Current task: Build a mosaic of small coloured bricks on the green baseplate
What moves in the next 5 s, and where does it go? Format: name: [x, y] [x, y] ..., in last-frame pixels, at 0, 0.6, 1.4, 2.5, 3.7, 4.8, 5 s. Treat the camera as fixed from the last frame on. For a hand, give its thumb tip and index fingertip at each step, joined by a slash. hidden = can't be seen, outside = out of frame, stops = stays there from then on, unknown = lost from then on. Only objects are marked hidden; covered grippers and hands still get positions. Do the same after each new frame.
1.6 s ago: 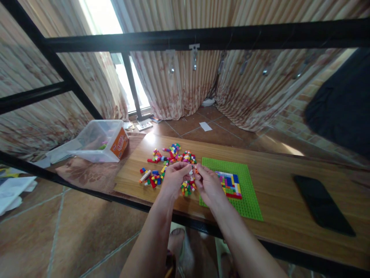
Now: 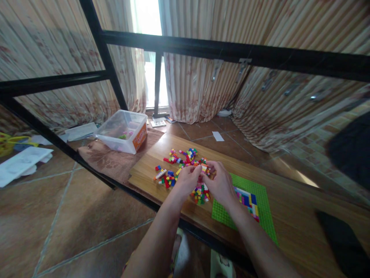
small pink and purple brick piece: [204, 168] [210, 174] [196, 170] [202, 171] [206, 171] hidden hidden
left hand: [203, 167]/[204, 173] [218, 180]/[216, 178] [198, 170]/[197, 170] [204, 173]/[204, 175] [205, 172]/[206, 178] [203, 175]/[206, 182] [201, 174]/[204, 178]
right hand: [202, 172]/[204, 164] [215, 175]/[213, 172] [203, 172]/[201, 170] [204, 170]/[199, 169] [206, 171]/[201, 171] stops

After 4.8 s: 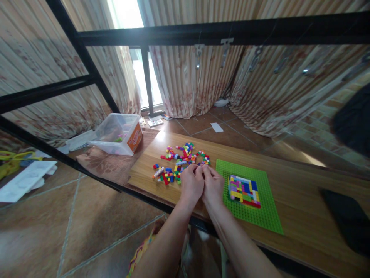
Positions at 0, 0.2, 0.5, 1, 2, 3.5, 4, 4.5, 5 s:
multicoloured brick clump: [188, 148] [188, 148] [188, 148] [188, 148] [195, 153] [195, 164] [201, 165] [201, 167] [192, 164]
left hand: [200, 167]/[204, 175] [198, 167]/[203, 171] [189, 167]/[194, 164] [179, 160]/[184, 157] [193, 156]/[190, 152] [201, 163]/[195, 164] [208, 167]/[203, 166] [209, 167]/[203, 169] [199, 164]/[197, 165]
right hand: [204, 165]/[199, 167] [203, 165]/[197, 166] [196, 165]/[192, 164] [204, 150]/[199, 145] [197, 157]/[194, 151] [202, 169]/[198, 166] [207, 163]/[200, 168] [210, 165]/[203, 169] [204, 164]/[199, 166]

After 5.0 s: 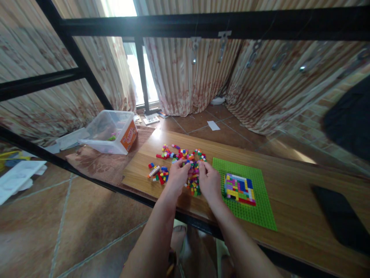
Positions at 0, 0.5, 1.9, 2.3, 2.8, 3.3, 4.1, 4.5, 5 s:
multicoloured brick clump: [187, 163] [196, 164] [197, 164] [197, 164] hidden hidden hidden hidden hidden
lime green brick: hidden hidden hidden hidden hidden hidden hidden [216, 169] [256, 169]
left hand: [195, 163]/[192, 163] [199, 166]/[197, 162] [200, 164]/[198, 161] [201, 164]/[199, 162] [204, 167]/[204, 165] [195, 164]/[194, 162] [196, 163]/[193, 160] [219, 169]/[218, 168] [220, 171]/[222, 166]
right hand: [200, 163]/[195, 164] [202, 161]/[196, 164] [201, 160]/[198, 169] [201, 160]/[194, 167] [206, 162]/[198, 170] [203, 159]/[198, 167] [204, 166]/[201, 169] [217, 176]/[213, 165] [256, 173]/[255, 168]

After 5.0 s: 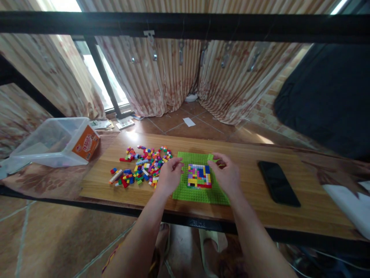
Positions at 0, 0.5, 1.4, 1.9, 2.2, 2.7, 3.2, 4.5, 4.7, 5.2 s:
lime green brick: [210, 158] [213, 164] [207, 165] [206, 166] [206, 166] [207, 167] [207, 169] hidden hidden hidden
left hand: [182, 165]/[184, 160] [189, 166]/[191, 162] [196, 169]/[202, 164] [197, 169]/[203, 164] [197, 170]/[204, 162] [199, 172]/[207, 164] [199, 172]/[206, 164] [198, 166]/[199, 160] [201, 167]/[202, 162] [203, 171]/[203, 166]
right hand: [209, 161]/[210, 156] [214, 167]/[211, 162] [209, 166]/[206, 165] [209, 167]/[206, 167] [209, 168]/[205, 166] [208, 168]/[204, 167] [209, 168]/[205, 167] [206, 169]/[206, 159] [199, 179]/[199, 159] [197, 174]/[200, 164]

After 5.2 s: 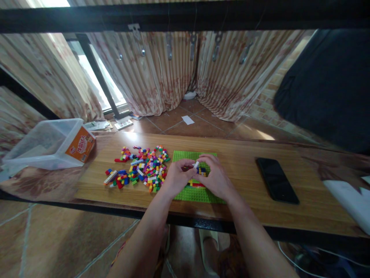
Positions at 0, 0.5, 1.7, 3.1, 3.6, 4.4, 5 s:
small white brick: [197, 165] [198, 170] [204, 172] [205, 172] [207, 171] stops
left hand: [198, 170]/[198, 165] [195, 171]/[197, 166] [203, 180]/[205, 172] [205, 181]/[205, 170] [205, 180]/[207, 177] [205, 179]/[209, 178] [206, 179]/[210, 180]
right hand: [192, 173]/[195, 163] [201, 172]/[203, 172] [206, 169]/[203, 169] [204, 168]/[205, 173] [205, 168]/[205, 172] [202, 167]/[204, 173] [201, 166]/[205, 173]

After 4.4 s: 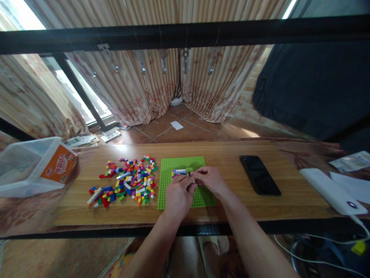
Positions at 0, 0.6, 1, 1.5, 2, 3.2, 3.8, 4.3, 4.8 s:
long white and pastel brick strip: [95, 196] [95, 196] [95, 196] [95, 196] [95, 196] [97, 195] [97, 189] [155, 177] [168, 175]
left hand: [194, 185]/[197, 183] [194, 184]/[198, 185] [171, 173]/[175, 167] [154, 169]/[156, 163] [139, 167]/[141, 163] [102, 195]/[105, 191] [103, 190]/[102, 195] [157, 178]/[159, 175] [168, 174]/[170, 182]
right hand: [189, 173]/[193, 178] [188, 172]/[193, 179] [190, 184]/[193, 171] [194, 192]/[185, 168] [189, 175]/[203, 158] [205, 188]/[184, 168] [185, 188]/[179, 169] [162, 178]/[160, 167] [168, 181]/[171, 171]

